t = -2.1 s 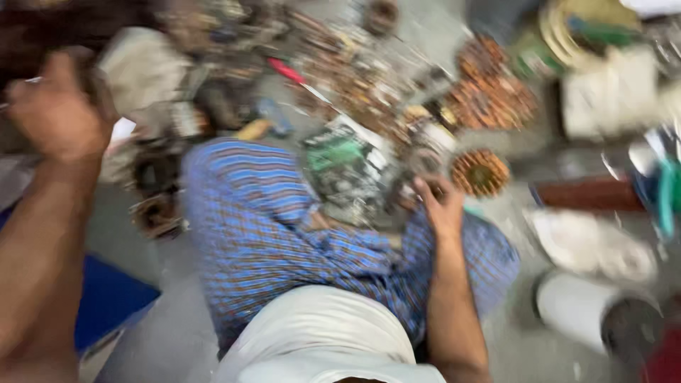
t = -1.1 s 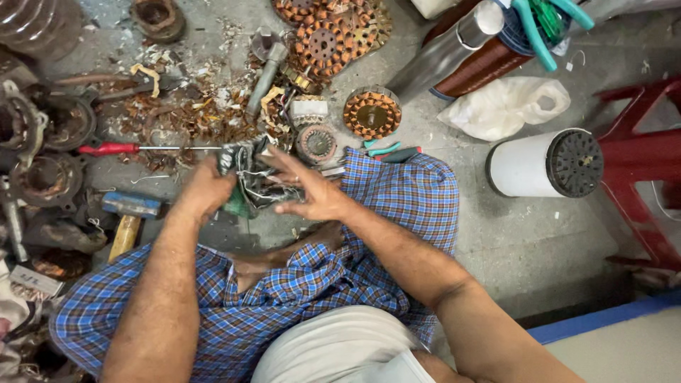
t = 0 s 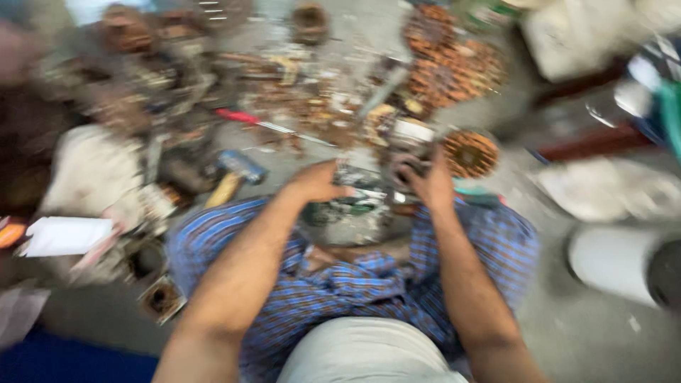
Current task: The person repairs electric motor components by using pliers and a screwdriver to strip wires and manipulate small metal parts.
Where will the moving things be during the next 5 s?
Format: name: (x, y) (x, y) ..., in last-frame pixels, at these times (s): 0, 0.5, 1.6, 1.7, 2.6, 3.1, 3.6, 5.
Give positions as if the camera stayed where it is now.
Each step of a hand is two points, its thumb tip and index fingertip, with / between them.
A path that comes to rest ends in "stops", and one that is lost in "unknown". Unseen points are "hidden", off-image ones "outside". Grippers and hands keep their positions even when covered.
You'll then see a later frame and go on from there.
green and black plastic packet: (349, 197) (348, 192) (314, 228) (314, 228) (314, 228) (314, 212) (312, 207) (320, 211)
round grey stator core: (409, 165) (406, 180) (404, 161) (406, 164) (105, 329) (87, 335) (73, 340) (73, 340)
square grey stator core: (411, 133) (411, 133) (411, 133) (411, 133) (76, 316) (30, 316) (47, 308) (47, 308)
left hand: (351, 194)/(343, 161) (353, 184)/(347, 157) (373, 173)/(364, 137) (373, 171)/(366, 132) (52, 350)/(54, 321) (115, 292)/(82, 290) (188, 271)/(164, 250) (165, 226)/(139, 203)
right hand: (401, 168)/(429, 138) (412, 175)/(435, 132) (406, 154)/(413, 133) (408, 155)/(415, 134) (165, 329)/(136, 302) (330, 244)/(319, 229) (325, 243)/(314, 227) (341, 251)/(341, 201)

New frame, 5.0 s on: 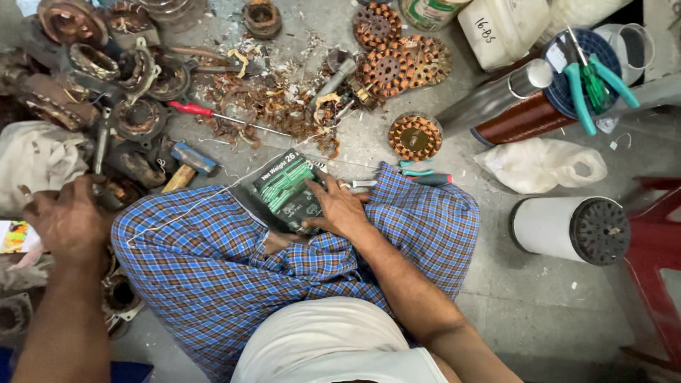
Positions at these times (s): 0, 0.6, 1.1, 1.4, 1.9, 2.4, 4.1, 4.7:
green and black plastic packet: (285, 191) (304, 86) hidden hidden hidden outside stops
rectangular laminated stator with copper coils: (109, 194) (86, 235) (69, 266) (60, 284) (18, 291) stops
grey metal pipe: (334, 82) (334, 82) (334, 82) (334, 82) (350, 68) (337, 61) stops
bunch of copper and insulation scraps: (271, 106) (271, 106) (271, 106) (280, 104) (276, 84) (257, 81) (267, 59) (267, 59)
left hand: (122, 209)/(92, 185) (82, 294)/(15, 281) (66, 302)/(20, 292) (67, 297)/(32, 298) (184, 179)/(152, 184) (260, 149)/(245, 138) outside (9, 33)/(7, 30)
right hand: (307, 229)/(306, 180) (356, 103)/(355, 80) (333, 148)/(335, 128) (332, 163)/(334, 144) (302, 117)/(314, 83) (276, 128)/(283, 108) (358, 215)/(357, 195) (252, 120)/(237, 95)

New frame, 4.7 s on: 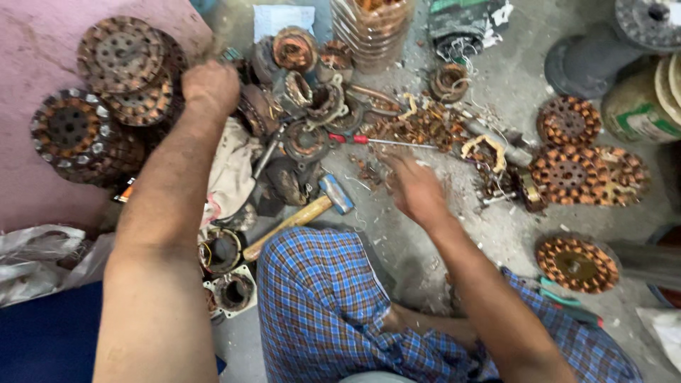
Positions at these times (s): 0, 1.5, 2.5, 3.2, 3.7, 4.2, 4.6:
green and black plastic packet: (464, 23) (464, 23) (464, 23) (464, 23) (466, 65) (468, 112) (411, 179)
green-edged fan stator with brown windings: (230, 66) (390, 121) (455, 244) (425, 213) (433, 231) (372, 156) (347, 150)
red-handled screwdriver: (378, 141) (440, 225) (440, 233) stops
left hand: (226, 79)/(223, 75) (374, 168)/(388, 149) (455, 229)/(449, 213) (445, 220)/(418, 197) (436, 241)/(418, 216) (375, 162)/(359, 159) (342, 144)/(331, 147)
right hand: (394, 185)/(389, 161) (441, 245)/(434, 231) (513, 229)/(486, 234) (459, 60)/(483, 50) unknown

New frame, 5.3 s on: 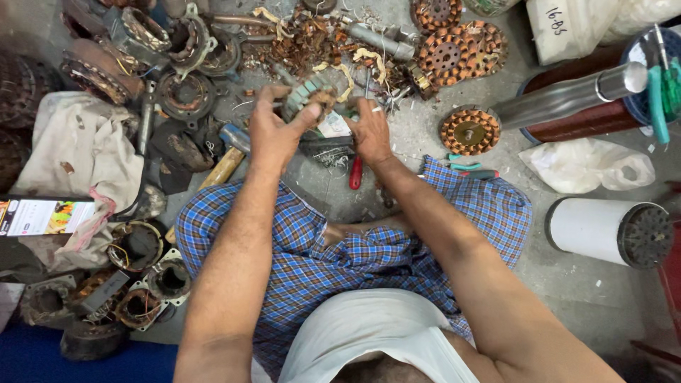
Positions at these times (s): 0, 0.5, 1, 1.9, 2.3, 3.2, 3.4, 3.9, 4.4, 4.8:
green and black plastic packet: (330, 136) (347, 148) stops
green-edged fan stator with brown windings: (309, 101) (323, 131) (327, 130) (336, 130) (336, 131) (335, 140) stops
chisel with grey and red handle: (470, 174) (470, 174) (470, 174) (470, 174) (439, 173) (340, 128) (324, 115) (331, 100) (382, 88) (380, 93)
left hand: (317, 111)/(292, 96) (324, 149)/(308, 112) (322, 156)/(310, 113) (333, 148)/(323, 115) (328, 152)/(330, 114) (345, 141)/(347, 111) (341, 122)/(338, 108) (335, 118)/(330, 93) (329, 122)/(338, 109) (327, 122)/(336, 106)
right hand: (352, 127)/(340, 118) (359, 140)/(348, 106) (341, 145)/(333, 115) (408, 181)/(407, 168) (429, 163)/(428, 161) (383, 119)/(373, 121) (356, 127)/(355, 141) (346, 127)/(351, 115) (345, 114)/(352, 109) (341, 120)/(345, 114)

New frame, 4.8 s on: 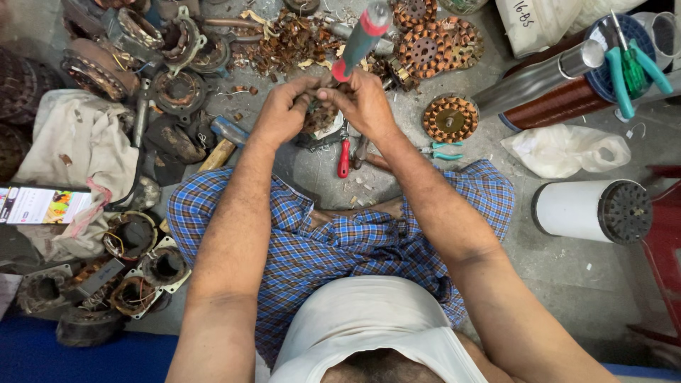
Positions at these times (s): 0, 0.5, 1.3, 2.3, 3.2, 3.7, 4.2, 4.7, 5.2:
small hammer with brown wooden handle: (378, 162) (378, 162) (391, 161) (522, 50) hidden hidden (419, 162) (409, 148) (409, 148)
chisel with grey and red handle: (353, 55) (327, 71) (298, 43) (321, 60) (327, 64) (326, 69) (316, 66) (372, 60) (383, 68)
left hand: (309, 97)/(317, 81) (317, 111)/(315, 95) (326, 91)/(319, 84) (330, 96)/(317, 87) (334, 102)/(318, 98) (334, 105)/(317, 100) (322, 110)/(316, 98) (319, 124)/(315, 91) (318, 124)/(320, 90)
right hand: (321, 93)/(326, 87) (309, 101)/(313, 81) (398, 168)/(395, 155) (448, 72)/(454, 8) (514, 51)/(518, 36) (427, 86)/(424, 48) (407, 158)/(385, 140) (332, 58)/(355, 31) (363, 60)/(388, 36)

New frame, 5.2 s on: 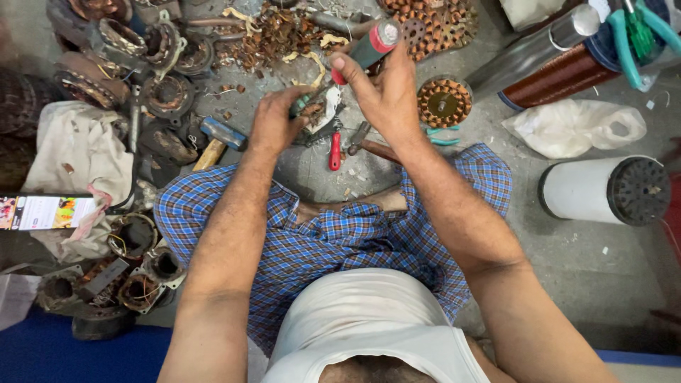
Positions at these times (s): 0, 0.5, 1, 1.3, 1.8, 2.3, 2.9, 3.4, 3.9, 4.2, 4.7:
small hammer with brown wooden handle: (385, 152) (385, 152) (385, 152) (385, 152) (401, 158) (395, 67) (481, 46) (553, 28) (397, 130) (358, 147) (358, 147)
chisel with grey and red handle: (351, 66) (339, 63) (312, 66) (302, 64) (297, 60) (301, 69) (307, 70) (313, 79) (309, 72) (317, 68) (341, 97)
left hand: (307, 124)/(306, 90) (307, 125)/(310, 96) (304, 127)/(307, 94) (308, 109)/(299, 104) (317, 96)/(303, 94) (318, 101)/(298, 104) (320, 101)/(301, 101) (320, 104)/(300, 104) (309, 109)/(300, 101) (292, 116)/(303, 82) (298, 114)/(317, 85)
right hand: (336, 58)/(359, 31) (317, 66)/(340, 40) (288, 80)/(313, 34) (277, 81)/(306, 29) (401, 162)/(397, 147) (394, 78)/(400, 14) (436, 98)/(418, 60) (435, 90)/(452, 2) (406, 147)/(384, 114) (337, 132)/(350, 58) (328, 109)/(344, 83)

